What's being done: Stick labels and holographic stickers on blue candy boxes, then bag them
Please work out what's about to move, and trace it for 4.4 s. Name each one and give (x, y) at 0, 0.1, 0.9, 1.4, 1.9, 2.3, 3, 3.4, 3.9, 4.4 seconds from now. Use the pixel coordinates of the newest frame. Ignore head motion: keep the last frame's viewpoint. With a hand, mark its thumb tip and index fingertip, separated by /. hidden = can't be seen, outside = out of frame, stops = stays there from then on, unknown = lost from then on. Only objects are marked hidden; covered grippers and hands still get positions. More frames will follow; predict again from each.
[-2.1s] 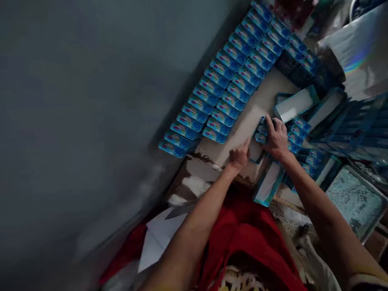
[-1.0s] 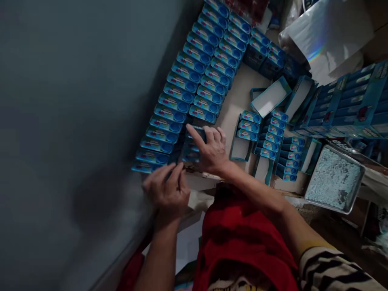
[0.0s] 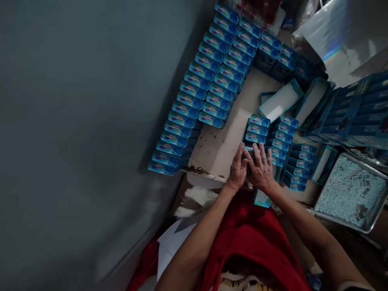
bunch of blue candy boxes: (215, 111) (215, 111) (215, 111) (212, 113) (266, 185) (268, 179) (274, 178) stops
bunch of blue candy boxes: (226, 83) (226, 83) (226, 83) (226, 83) (226, 83) (226, 83) (226, 83) (224, 89) (237, 215) (270, 202)
left hand: (247, 161)/(246, 147) (247, 154)/(247, 145) (208, 139)/(207, 135) (244, 189)/(240, 184) (254, 190)/(251, 183) (252, 187)/(253, 175) (219, 192)/(221, 184) (223, 197)/(225, 190) (225, 205)/(227, 203) (263, 225)/(259, 202)
right hand: (248, 165)/(245, 150) (248, 164)/(247, 146) (210, 124)/(223, 101) (210, 122)/(207, 94) (267, 200)/(276, 185) (266, 187)/(267, 170) (210, 97)/(228, 70) (217, 92)/(223, 67) (236, 228)/(236, 192) (264, 215)/(258, 210)

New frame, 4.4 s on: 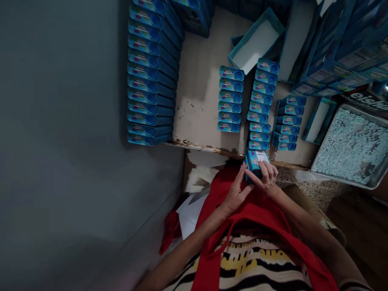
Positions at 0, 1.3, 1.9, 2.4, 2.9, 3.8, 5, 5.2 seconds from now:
tray filled with blue boxes: (289, 123) (289, 123) (289, 123) (284, 124) (298, 132) (288, 115) stops
shallow blue cardboard tray: (319, 120) (319, 120) (319, 120) (319, 120) (319, 120) (319, 120) (193, 97) (186, 106)
left hand: (250, 184)/(246, 164) (252, 169)/(245, 157) (262, 176)/(249, 173) (288, 169)/(278, 166) (295, 132)/(280, 125) (291, 103)/(286, 91) (240, 98)/(236, 87) (242, 72)/(252, 66)
right hand: (253, 176)/(244, 171) (251, 171)/(244, 161) (315, 106)/(307, 103) (291, 91)/(289, 104) (323, 123)/(314, 136) unknown

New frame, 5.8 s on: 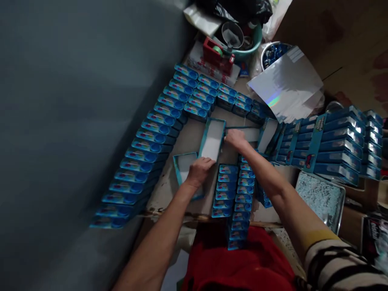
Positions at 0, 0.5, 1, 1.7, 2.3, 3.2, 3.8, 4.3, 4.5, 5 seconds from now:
bunch of blue candy boxes: (198, 104) (198, 104) (198, 104) (198, 105) (197, 139) (198, 140) (194, 141) stops
bunch of blue candy boxes: (113, 211) (113, 211) (113, 211) (113, 211) (113, 211) (113, 211) (113, 211) (124, 203) (122, 202) (182, 199)
shallow blue cardboard tray: (212, 141) (201, 154) (202, 155) (202, 155) (202, 163) (196, 164) (190, 166) stops
shallow blue cardboard tray: (244, 135) (230, 136) stops
left hand: (210, 167)/(216, 167) (205, 178)/(209, 177) (210, 179)/(214, 174) (210, 185)/(215, 175) (201, 177)/(209, 172) unknown
right hand: (227, 139)/(229, 138) (219, 154)/(217, 153) (193, 110)/(206, 89) (199, 117)/(192, 90) (201, 151)/(192, 127) (200, 152)/(188, 128) (181, 165)/(183, 146) (115, 230)/(129, 193) (117, 218)/(114, 194) (185, 207)/(173, 191)

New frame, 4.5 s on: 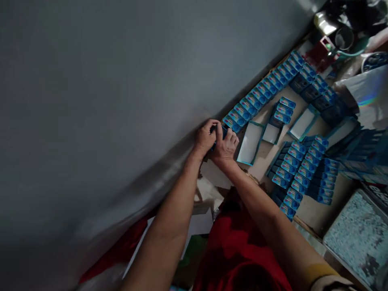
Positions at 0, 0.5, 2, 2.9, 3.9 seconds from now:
bunch of blue candy boxes: (219, 135) (272, 144) (278, 130) stops
bunch of blue candy boxes: (236, 118) (236, 118) (236, 118) (238, 112) (248, 137)
shallow blue cardboard tray: (250, 143) (250, 143) (249, 150) (249, 156) hidden
left hand: (217, 128)/(221, 123) (242, 152)/(242, 151) (254, 164)/(257, 157) (237, 107)/(238, 105) unknown
right hand: (213, 144)/(220, 126) (265, 154)/(277, 132) (276, 138)/(282, 119) (232, 121)/(243, 106) (246, 147)/(254, 126)

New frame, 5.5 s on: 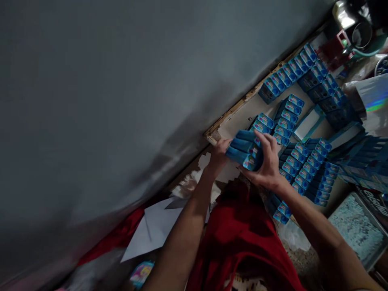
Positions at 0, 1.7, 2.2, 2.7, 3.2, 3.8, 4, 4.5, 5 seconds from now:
bunch of blue candy boxes: (276, 83) (276, 83) (276, 83) (271, 87) (296, 80) (323, 110) (322, 108) (311, 114) (321, 107)
shallow blue cardboard tray: hidden (256, 147) (248, 143) stops
shallow blue cardboard tray: (309, 123) (312, 123) (312, 114) (312, 114) (311, 115) (299, 130) (297, 130) (294, 133) (299, 128)
left hand: (230, 141)/(231, 140) (274, 122)/(269, 122) (288, 128)/(283, 109) (283, 131)/(284, 116) (287, 150)/(299, 146) (298, 146)/(300, 146) (297, 146)/(300, 148) (304, 146)/(289, 147) (302, 137)/(303, 129)
right hand: (242, 162)/(253, 127) (299, 119)/(299, 125) (287, 86)/(290, 84) (267, 97)/(276, 76) (287, 95)/(306, 65) (314, 117)/(327, 100) (315, 117)/(327, 98) (306, 126)/(313, 103) (300, 87)/(312, 70)

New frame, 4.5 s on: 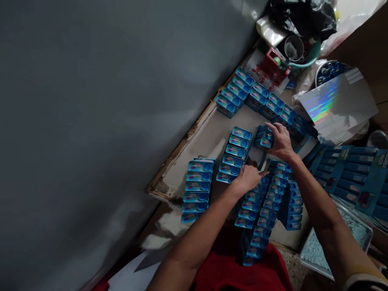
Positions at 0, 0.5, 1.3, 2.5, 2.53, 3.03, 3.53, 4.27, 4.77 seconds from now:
bunch of blue candy boxes: (239, 141) (239, 141) (233, 147) (224, 152) stops
bunch of blue candy boxes: (265, 137) (272, 127) stops
bunch of blue candy boxes: (230, 98) (230, 98) (227, 100) (266, 155) (266, 155) (262, 153) (263, 144) (261, 149) (261, 149)
shallow blue cardboard tray: (233, 158) (233, 158) (233, 169) (225, 169) stops
shallow blue cardboard tray: (306, 148) (306, 148) (306, 148) (306, 148) (306, 148) (306, 148) (306, 148) (298, 112) (261, 114)
left hand: (267, 172)/(254, 172) (257, 169)/(259, 158) (240, 154)/(237, 140) (245, 150)/(249, 148) (244, 149)/(249, 148) (257, 158)/(254, 150) (255, 153)/(252, 145) (214, 138)/(214, 134) (218, 126)/(209, 117)
right hand: (265, 148)/(266, 123) (243, 114)/(252, 93) (221, 106)/(225, 80) (265, 166)/(278, 145) (264, 165)/(276, 143) (259, 158)/(255, 147) (254, 155)/(258, 135) (275, 132)/(273, 130) unknown

